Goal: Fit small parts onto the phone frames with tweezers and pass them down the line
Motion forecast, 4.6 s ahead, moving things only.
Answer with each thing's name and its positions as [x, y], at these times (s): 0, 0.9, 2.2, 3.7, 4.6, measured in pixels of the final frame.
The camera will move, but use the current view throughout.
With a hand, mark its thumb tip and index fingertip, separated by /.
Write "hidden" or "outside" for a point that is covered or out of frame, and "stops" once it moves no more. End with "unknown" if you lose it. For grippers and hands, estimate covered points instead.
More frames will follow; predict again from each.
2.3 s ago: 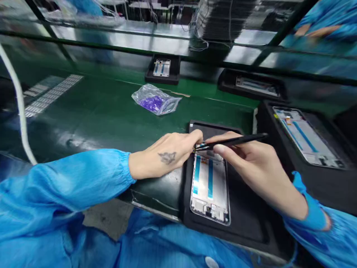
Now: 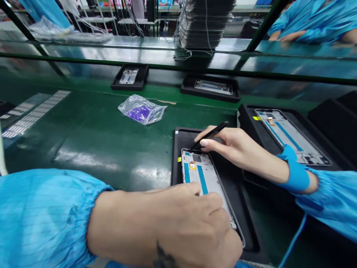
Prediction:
black tweezers: [210, 136] [214, 141] [210, 137] stops
left hand: [222, 247]/[208, 245] [236, 255]/[205, 237] [217, 243]/[204, 242] [228, 262]/[201, 240] [211, 241]/[197, 241]

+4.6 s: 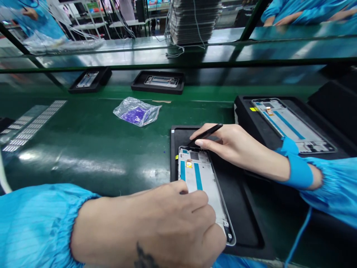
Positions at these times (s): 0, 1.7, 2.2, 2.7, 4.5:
silver phone frame with blue strips: [202, 186] [140, 156] stops
black foam tray: [158, 82] [148, 80] [141, 73] [241, 44] [232, 104]
silver phone frame with blue strips: [162, 81] [149, 79] [144, 72] [254, 32] [242, 92]
left hand: [208, 239]/[195, 240] [126, 80]/[121, 75] [119, 64]/[114, 62] [187, 64]/[190, 38] unknown

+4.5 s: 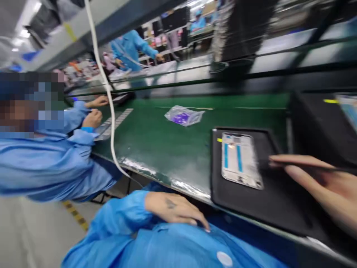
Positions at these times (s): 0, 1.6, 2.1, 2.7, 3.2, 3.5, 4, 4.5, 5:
black tweezers: hidden [255, 156] [260, 135] [249, 142] [242, 180] [241, 178] [282, 187] [283, 181] [294, 180]
silver phone frame with blue strips: [240, 159] [240, 159] [240, 159] [240, 159] [229, 170] [230, 168] [237, 118] [238, 119] [234, 123]

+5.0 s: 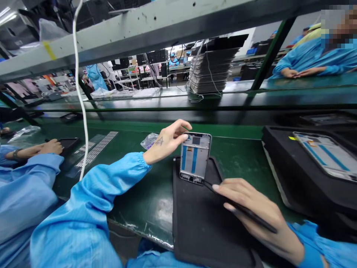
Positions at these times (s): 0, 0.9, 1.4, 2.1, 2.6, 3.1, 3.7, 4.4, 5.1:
black tweezers: [241, 208] [234, 181] [233, 182] [248, 177] [229, 174] [215, 176] [212, 175] [210, 170] [210, 164]
silver phone frame with blue strips: [195, 158] [189, 175] [189, 175] [199, 197] [197, 205] [196, 208] [193, 208] [190, 206] [190, 209]
left hand: [189, 134]/[191, 128] [204, 169]/[197, 176] [204, 169]/[196, 175] [194, 168]/[199, 167] [182, 175]/[193, 169] [178, 183]/[188, 181] [178, 182]/[187, 182] [182, 175]/[187, 178] [188, 169]/[194, 167]
right hand: [229, 200]/[215, 189] [220, 178]/[214, 174] [219, 180]/[212, 175] [231, 172]/[227, 169] [215, 173]/[211, 174] [203, 176]/[198, 171] [202, 176]/[197, 172] [202, 170]/[200, 169] [205, 161]/[202, 161]

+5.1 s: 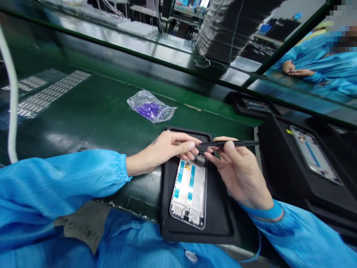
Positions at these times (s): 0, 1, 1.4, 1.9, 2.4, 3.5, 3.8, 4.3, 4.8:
black tweezers: [228, 144] [236, 146] [229, 149] [221, 151] [223, 151] [218, 153] [215, 159] [217, 153] [217, 149]
silver phone frame with blue strips: [190, 190] [190, 190] [188, 189] [187, 190] [187, 190] [199, 184] stops
left hand: [197, 145]/[200, 144] [197, 151]/[189, 156] [187, 152]/[185, 160] [188, 157]/[184, 161] [189, 156]/[184, 158] [207, 227]/[194, 232] [205, 227]/[194, 231] [210, 236]/[194, 235] [200, 224]/[189, 231]
right hand: [224, 140]/[215, 139] [224, 144]/[216, 143] [210, 150]/[206, 148] [204, 154]/[200, 160] [206, 153]/[203, 162] [205, 152]/[200, 149] [204, 160]/[198, 152] [203, 152]/[199, 148] [205, 149]/[201, 147]

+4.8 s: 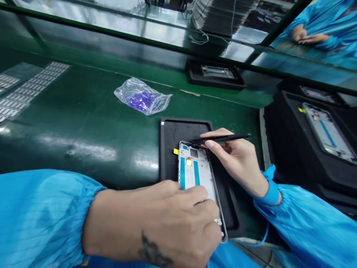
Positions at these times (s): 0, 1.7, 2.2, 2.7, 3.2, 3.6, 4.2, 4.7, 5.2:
black tweezers: [219, 138] hidden [270, 155] [307, 142] [244, 167] [235, 174] [230, 170] [219, 153] [237, 133]
silver phone frame with blue strips: [198, 182] hidden hidden [115, 18] stops
black foam tray: [196, 177] hidden [113, 18] stops
black foam tray: [215, 74] [215, 74] [213, 63] [225, 150] [209, 185] stops
silver phone frame with blue strips: [218, 72] [218, 72] [217, 58] [217, 127] [202, 164] stops

